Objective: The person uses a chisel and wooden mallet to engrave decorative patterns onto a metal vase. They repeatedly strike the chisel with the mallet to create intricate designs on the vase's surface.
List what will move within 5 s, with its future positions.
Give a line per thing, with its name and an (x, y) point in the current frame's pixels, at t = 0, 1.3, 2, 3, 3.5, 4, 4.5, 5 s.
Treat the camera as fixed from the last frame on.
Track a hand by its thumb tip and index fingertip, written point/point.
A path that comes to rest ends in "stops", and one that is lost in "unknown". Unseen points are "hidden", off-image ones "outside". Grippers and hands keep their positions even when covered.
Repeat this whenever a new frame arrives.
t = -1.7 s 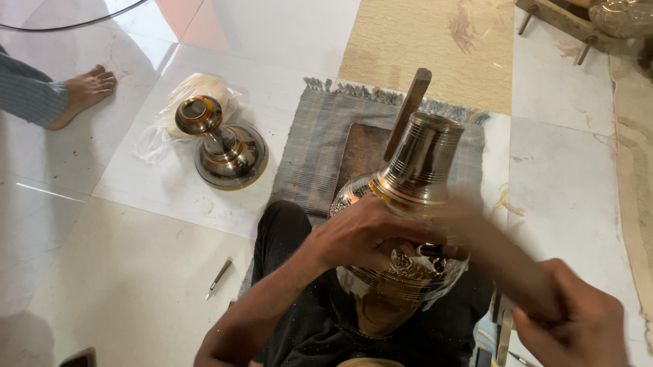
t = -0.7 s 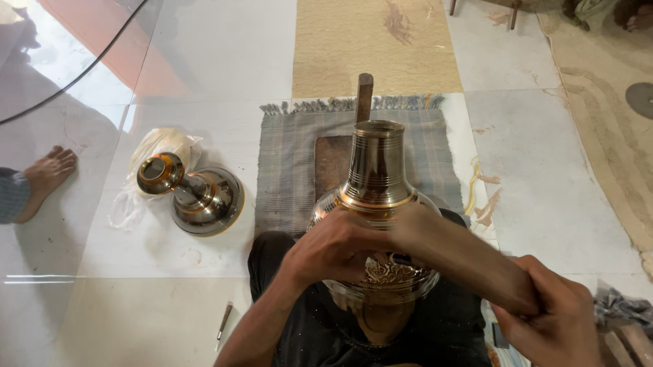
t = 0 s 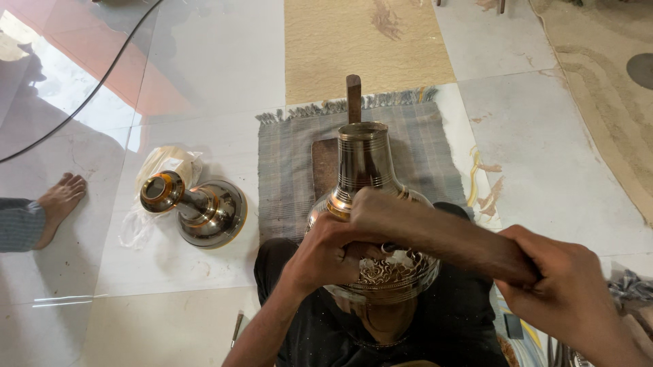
wooden mallet stick: (447, 239) (579, 251) (578, 257) (591, 294) (601, 322) (588, 313) (583, 344) (483, 269)
small dark-handled chisel: hidden (415, 239) (416, 246) (419, 257) (421, 266) (423, 260) (424, 267) (424, 260)
left hand: (369, 249)/(392, 224) (377, 238)/(416, 225) (383, 244)/(419, 230) (380, 248)/(425, 242) (381, 249)/(424, 253) (385, 245)/(431, 247) (387, 249)/(429, 251) (382, 252)/(428, 244)
right hand: (497, 286)/(493, 259) (519, 277)/(535, 277) (511, 279)/(525, 271) (512, 327)/(521, 318) (512, 347)/(520, 336) (500, 337)/(506, 326) (494, 312)/(506, 312) (473, 315)/(487, 291)

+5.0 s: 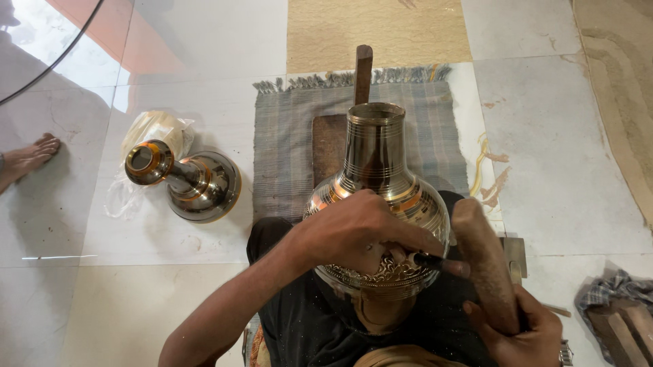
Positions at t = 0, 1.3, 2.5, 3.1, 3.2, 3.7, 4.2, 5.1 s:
wooden mallet stick: (487, 267) (513, 279) (546, 309) (555, 343) (492, 310) (496, 274) (410, 238) (345, 259)
small dark-handled chisel: (436, 263) (430, 262) (444, 279) (441, 281) (439, 275) (356, 216) (324, 266) hidden
left hand: (391, 250)/(443, 249) (390, 245)/(438, 252) (405, 248)/(450, 262) (401, 253)/(444, 266) (396, 252)/(445, 265) (368, 239)/(362, 206) (338, 264)/(327, 252) (327, 265)/(327, 262)
right hand: (472, 312)/(488, 289) (493, 309)/(502, 303) (488, 313)/(500, 321) (486, 311)/(492, 321) (483, 314)/(489, 322) (457, 319)/(470, 312) (465, 278)/(459, 234) (376, 255)/(379, 238)

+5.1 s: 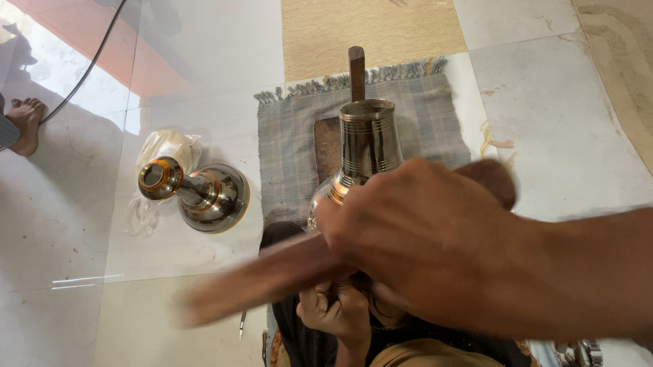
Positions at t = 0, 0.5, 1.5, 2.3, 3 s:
wooden mallet stick: (342, 248) (349, 246) (324, 270) (361, 256) (403, 210)
right hand: (371, 241)/(373, 225) (380, 241)/(385, 216) (425, 252)/(403, 219) (455, 254)/(444, 229) (447, 230)/(423, 197)

